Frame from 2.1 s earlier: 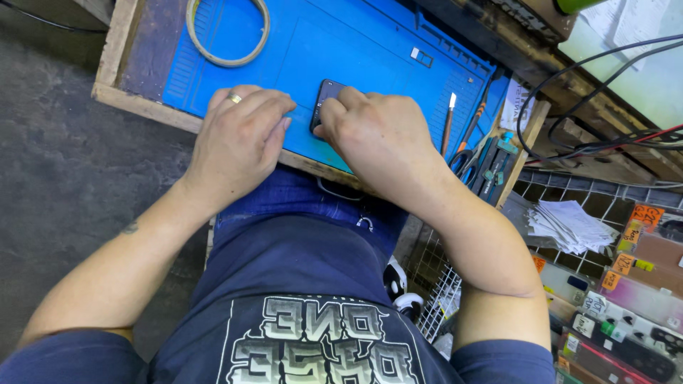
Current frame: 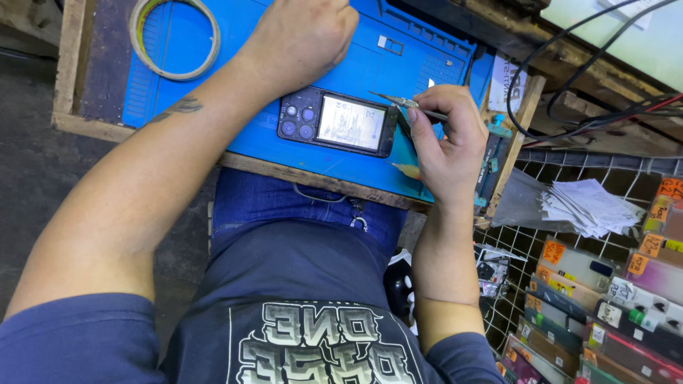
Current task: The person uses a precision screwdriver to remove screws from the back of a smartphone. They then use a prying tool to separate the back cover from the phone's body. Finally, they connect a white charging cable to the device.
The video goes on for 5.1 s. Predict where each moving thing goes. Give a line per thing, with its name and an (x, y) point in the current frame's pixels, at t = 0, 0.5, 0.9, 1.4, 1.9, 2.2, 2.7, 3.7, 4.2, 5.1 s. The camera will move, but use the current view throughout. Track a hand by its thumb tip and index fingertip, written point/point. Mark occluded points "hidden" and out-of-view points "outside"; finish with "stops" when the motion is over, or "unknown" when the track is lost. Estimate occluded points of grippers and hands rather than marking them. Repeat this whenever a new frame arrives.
black smartphone: (337, 123) (337, 123) (337, 123) (337, 123) (337, 123) (337, 123) (337, 123) (337, 123) (322, 116) (322, 122)
silver precision screwdriver: (410, 105) (403, 103) (403, 100) (403, 95) (372, 109) (370, 113) (363, 109) (342, 117) hidden hidden
right hand: (411, 110)/(422, 108) (405, 108)/(416, 108) (403, 101)/(415, 99) (389, 102)/(447, 68) (359, 119)/(406, 84) (358, 122)/(403, 87) (355, 120)/(388, 81) (337, 123)/(349, 97) (329, 117)/(354, 116) (325, 122)/(342, 109)

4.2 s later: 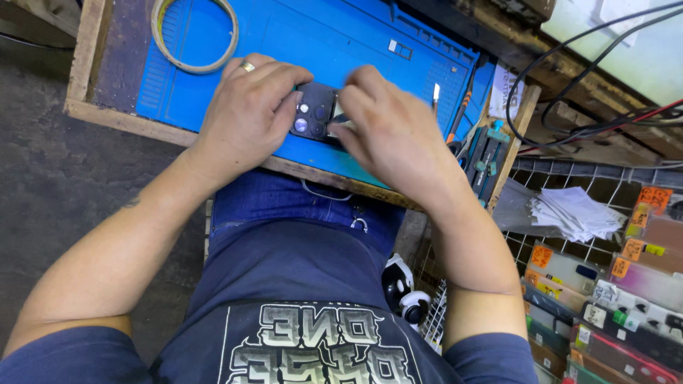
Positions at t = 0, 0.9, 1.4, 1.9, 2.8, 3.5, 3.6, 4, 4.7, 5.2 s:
silver precision screwdriver: hidden hidden (406, 92) (431, 89) (404, 77) (353, 128) (355, 128) (349, 133) hidden hidden
left hand: (296, 98)/(305, 82) (328, 46)/(330, 30) unknown
right hand: (336, 117)/(361, 117) (331, 122)/(349, 110) (407, 102)/(414, 94) (431, 97)/(451, 100) (392, 86)/(446, 49) (346, 135)/(360, 104) (347, 137)/(361, 108) (342, 140)/(350, 118) (334, 139)/(358, 132) (328, 132)/(352, 125)

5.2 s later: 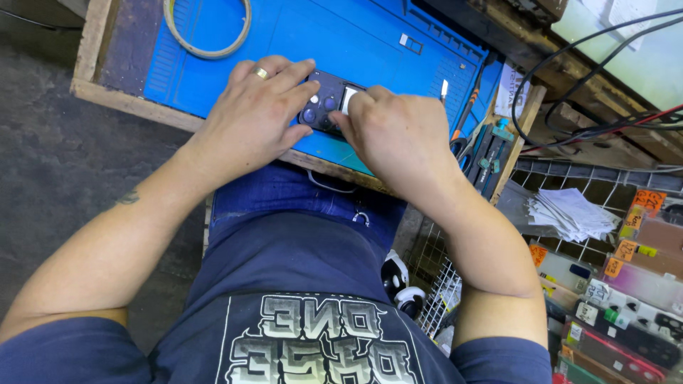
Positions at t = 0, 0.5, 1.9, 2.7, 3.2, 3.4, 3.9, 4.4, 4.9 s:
black smartphone: (341, 105) (352, 110) (296, 36) (261, 35) (311, 82) (320, 84) (325, 97) stops
silver precision screwdriver: hidden (384, 114) (317, 103) (306, 105) (480, 56) (474, 56) (475, 74) (398, 105) (404, 132)
left hand: (305, 135)/(314, 86) (302, 134)/(313, 83) (313, 78)/outside (259, 95)/outside (289, 130)/(285, 39) (294, 118)/(304, 44) (309, 136)/(329, 80) (315, 141)/(332, 89) (316, 147)/(335, 85)
right hand: (334, 124)/(358, 117) (370, 115)/(374, 105) (425, 37)/(429, 16) (315, 114)/(321, 100) (479, 57)/(480, 51) (472, 52)/(474, 47) (474, 86)/(477, 83) (406, 117)/(409, 114) (405, 143)/(410, 139)

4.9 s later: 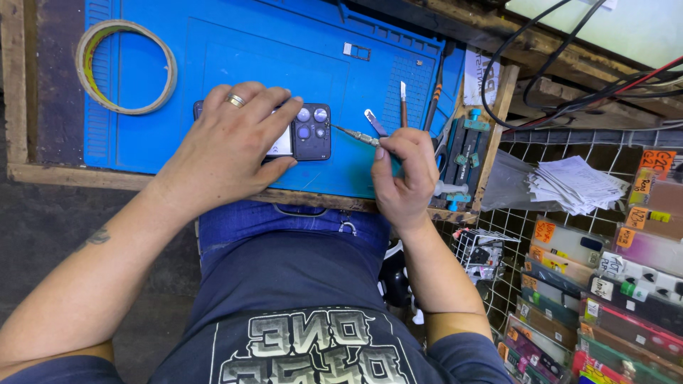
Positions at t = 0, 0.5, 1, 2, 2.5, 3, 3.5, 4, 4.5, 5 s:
silver precision screwdriver: (371, 141) (366, 147) (368, 155) hidden hidden hidden (343, 136) hidden hidden hidden
right hand: (380, 147)/(384, 142) (375, 151)/(379, 147) (376, 160)/(381, 156) (344, 141)/(367, 135) (335, 139)/(363, 132) (340, 133)/(361, 127) (340, 142)/(352, 121) (336, 138)/(348, 125) (342, 140)/(342, 125) (343, 136)/(351, 127)

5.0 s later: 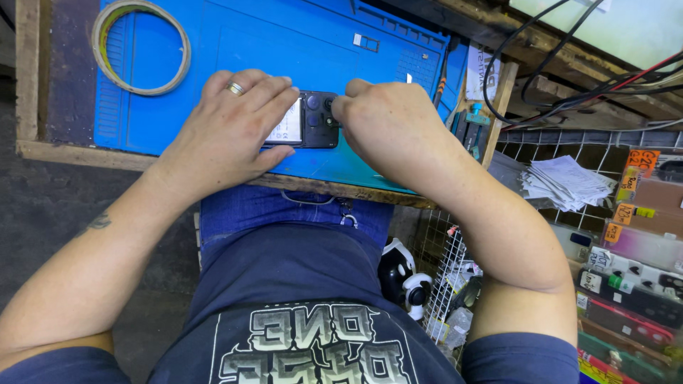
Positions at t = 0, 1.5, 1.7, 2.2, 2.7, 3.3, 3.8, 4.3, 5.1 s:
black smartphone: (282, 121) (282, 120) (283, 119) (263, 87) (269, 103) (278, 113) (283, 132) (278, 153) (262, 69)
silver precision screwdriver: hidden hidden (399, 108) (348, 154) stops
small SIM card tray: (366, 43) (366, 43) (366, 43) (366, 43) (360, 37) (365, 72) (371, 86) (341, 111) (344, 83)
left hand: (285, 155)/(294, 92) (287, 156)/(295, 92) (286, 156)/(297, 96) (276, 123)/(248, 53) (280, 128)/(283, 85) (283, 142)/(291, 105) (289, 135)/(297, 119) (294, 142)/(301, 147) (218, 44)/(262, 46)
right hand: (346, 128)/(355, 120) (364, 129)/(357, 114) (394, 122)/(392, 107) (371, 59)/(380, 48) (339, 14)/outside (365, 73)/(389, 47) (371, 96)/(395, 68) (348, 115)/(355, 94) (337, 73)/(335, 51)

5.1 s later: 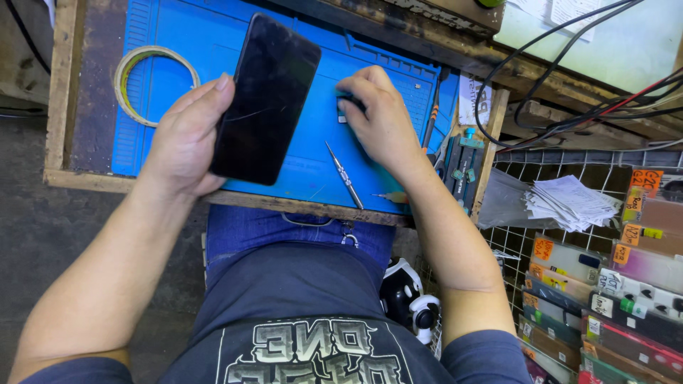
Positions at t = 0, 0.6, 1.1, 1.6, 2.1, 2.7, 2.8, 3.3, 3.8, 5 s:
black smartphone: (266, 100) (303, 51) (220, 56) (228, 48) (266, 74) (287, 93) (291, 93) (304, 94) (326, 103) (319, 129)
dark blue phone back cover: hidden hidden hidden (306, 8) (276, 68) (292, 87) (296, 87) (308, 92) (349, 84) (320, 124)
left hand: (226, 79)/(267, 80) (308, 74)/(282, 11) (203, 46)/(242, 35) (181, 28)/outside (237, 57)/(288, 25) (295, 99)/(289, 36) (301, 104)/(289, 37) (320, 122)/(292, 44) (334, 155)/(309, 85) (308, 130)/(308, 115)
right hand: (338, 101)/(336, 82) (300, 104)/(310, 42) unknown

